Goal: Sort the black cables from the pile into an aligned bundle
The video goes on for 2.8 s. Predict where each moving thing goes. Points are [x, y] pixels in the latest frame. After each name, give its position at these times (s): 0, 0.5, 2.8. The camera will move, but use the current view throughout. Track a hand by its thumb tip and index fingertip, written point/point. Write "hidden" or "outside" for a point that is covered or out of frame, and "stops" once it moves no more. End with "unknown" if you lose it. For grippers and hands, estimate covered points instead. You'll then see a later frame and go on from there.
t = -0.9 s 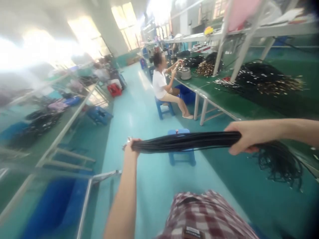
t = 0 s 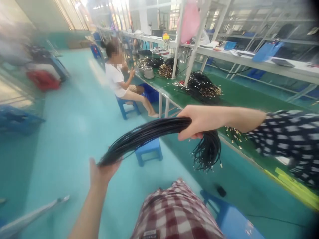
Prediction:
bundle of black cables: [167, 125] [157, 147] [35, 50]
right hand: [185, 140]/[190, 135] [163, 156]/[164, 156] unknown

